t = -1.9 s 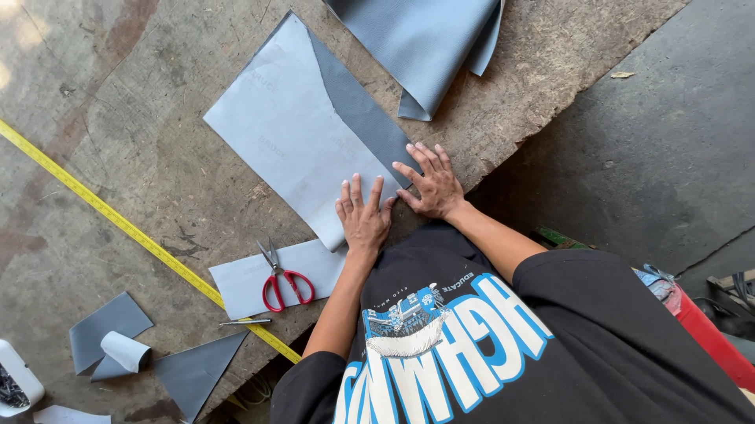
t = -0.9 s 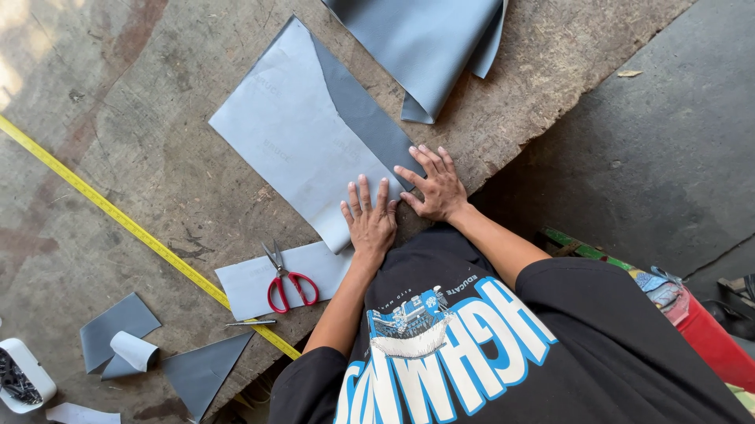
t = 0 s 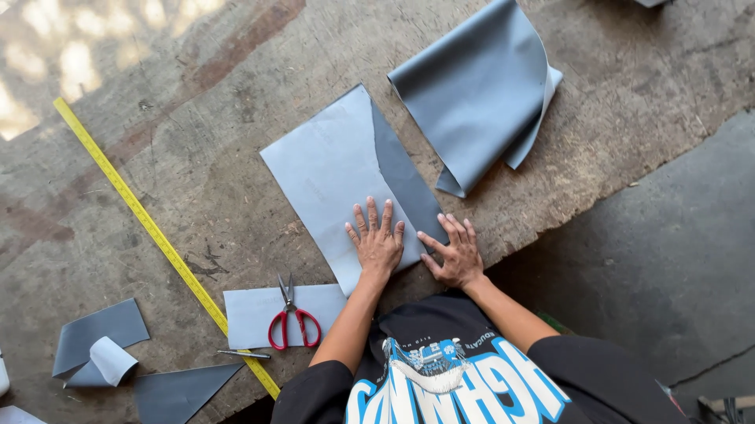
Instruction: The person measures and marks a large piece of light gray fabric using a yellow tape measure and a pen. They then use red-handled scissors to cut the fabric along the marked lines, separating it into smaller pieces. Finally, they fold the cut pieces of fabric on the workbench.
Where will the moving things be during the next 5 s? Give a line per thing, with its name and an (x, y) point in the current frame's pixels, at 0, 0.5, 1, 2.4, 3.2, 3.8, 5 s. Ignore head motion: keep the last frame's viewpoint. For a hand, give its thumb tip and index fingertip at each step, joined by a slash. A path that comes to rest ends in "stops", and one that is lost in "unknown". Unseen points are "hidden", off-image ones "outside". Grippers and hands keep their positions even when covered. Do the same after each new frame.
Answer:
left hand: (403, 224)/(390, 203) (387, 180)/(379, 160) (387, 177)/(379, 157) (387, 176)/(377, 151) (416, 255)/(406, 232) (408, 265)/(401, 240) (403, 274)/(391, 250)

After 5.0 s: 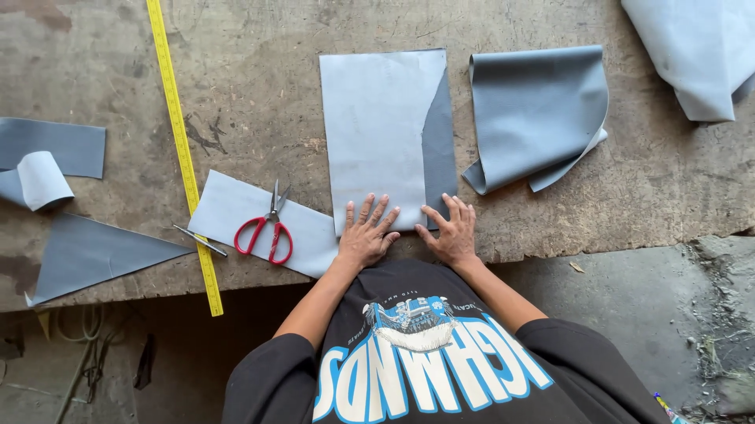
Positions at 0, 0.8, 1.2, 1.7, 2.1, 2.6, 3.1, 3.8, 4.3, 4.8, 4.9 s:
black and silver pen: (199, 240) (199, 240) (199, 240) (199, 240) (199, 240) (199, 240) (199, 240) (199, 240) (204, 242) (200, 212) (219, 196)
left hand: (400, 235)/(398, 209) (399, 232)/(398, 206) (401, 234)/(398, 207) (399, 232)/(399, 208) (399, 232)/(399, 207) (404, 224)/(398, 206) (399, 223)/(397, 207) (350, 218)/(350, 211) (202, 249)/(212, 240) (200, 216)/(199, 210) (226, 193)/(218, 193)
right hand: (416, 226)/(423, 207) (417, 225)/(424, 205) (425, 241)/(424, 212) (427, 226)/(424, 215) (424, 224)/(424, 214) (425, 227)/(428, 209) (424, 221)/(428, 204) (425, 223)/(416, 212) (409, 232)/(408, 205) (389, 231)/(401, 205) (392, 226)/(402, 206)

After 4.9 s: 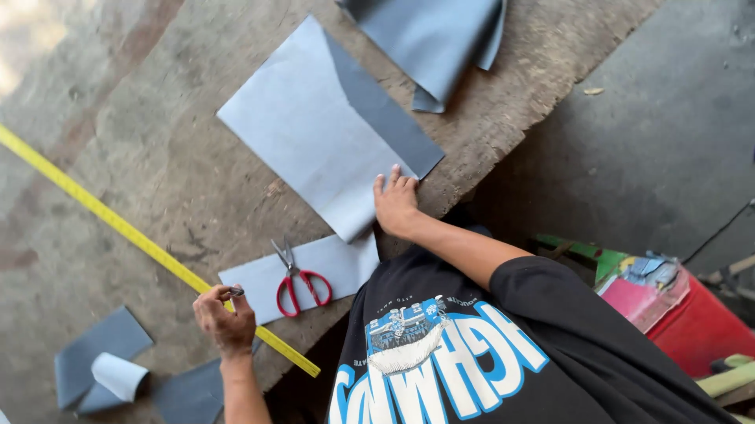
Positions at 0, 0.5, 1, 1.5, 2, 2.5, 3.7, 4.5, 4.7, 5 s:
black and silver pen: (231, 292) (389, 154) (412, 157) (417, 162) (417, 161) (413, 154) (392, 130) (374, 111) (370, 109) (364, 102)
left hand: (233, 286)/(226, 291) (388, 160)/(384, 156) (409, 167)/(406, 161) (415, 173)/(413, 167) (416, 172)/(414, 165) (410, 166)/(407, 160) (388, 143)/(386, 136) (371, 126)/(369, 120) (367, 123)/(366, 119) (361, 118)/(360, 112)
right hand: (386, 201)/(381, 177) (388, 204)/(383, 180) (389, 204)/(392, 196) (392, 203)/(394, 199) (391, 202)/(393, 197) (389, 202)/(391, 197) (393, 203)/(381, 183) stops

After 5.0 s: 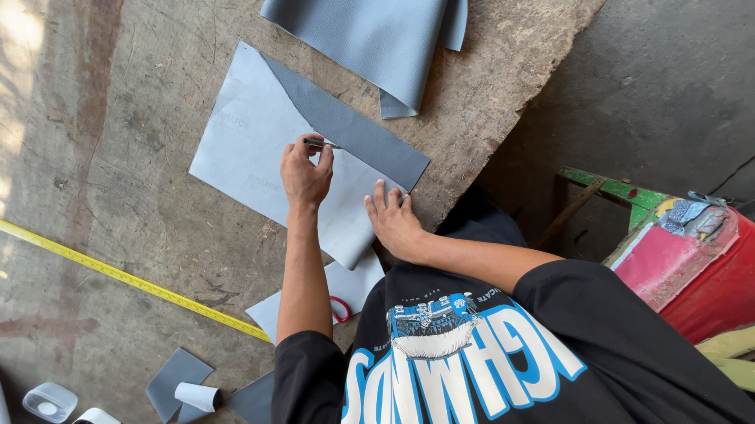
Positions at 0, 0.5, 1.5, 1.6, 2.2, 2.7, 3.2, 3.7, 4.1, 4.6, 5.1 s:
black and silver pen: (321, 143) (308, 136) (291, 122) (289, 119) (272, 132) (288, 143) (283, 141) (262, 131) (285, 125) (287, 119) (277, 106)
left hand: (327, 148)/(323, 142) (316, 140)/(311, 135) (297, 126)/(291, 121) (295, 124)/(290, 119) (289, 144)/(283, 136) (296, 151)/(285, 139) (291, 148)/(293, 143) (274, 120)/(276, 124) (297, 122)/(295, 117) (299, 119)/(299, 116) (286, 105)/(286, 101)
right hand: (387, 219)/(370, 198) (387, 219)/(370, 198) (390, 221)/(371, 199) (390, 221)/(371, 198) (387, 220)/(370, 196) (355, 206)/(338, 176) (315, 177)/(309, 158) (317, 176)/(297, 156) (326, 180)/(310, 168) (324, 180)/(308, 167) (316, 175)/(291, 153)

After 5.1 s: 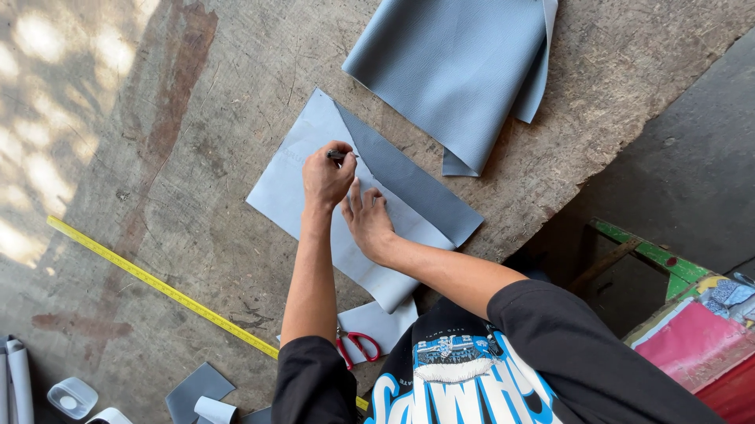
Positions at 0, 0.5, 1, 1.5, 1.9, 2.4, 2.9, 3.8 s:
black and silver pen: (342, 155) (323, 129) (322, 119) (322, 121) (325, 129) (331, 142) (337, 152) (346, 174)
left hand: (351, 156)/(352, 152) (328, 129)/(327, 118) (328, 119)/(326, 109) (328, 121)/(327, 112) (331, 129)/(331, 119) (337, 142)/(336, 133) (342, 154)/(342, 144) (349, 174)/(353, 166)

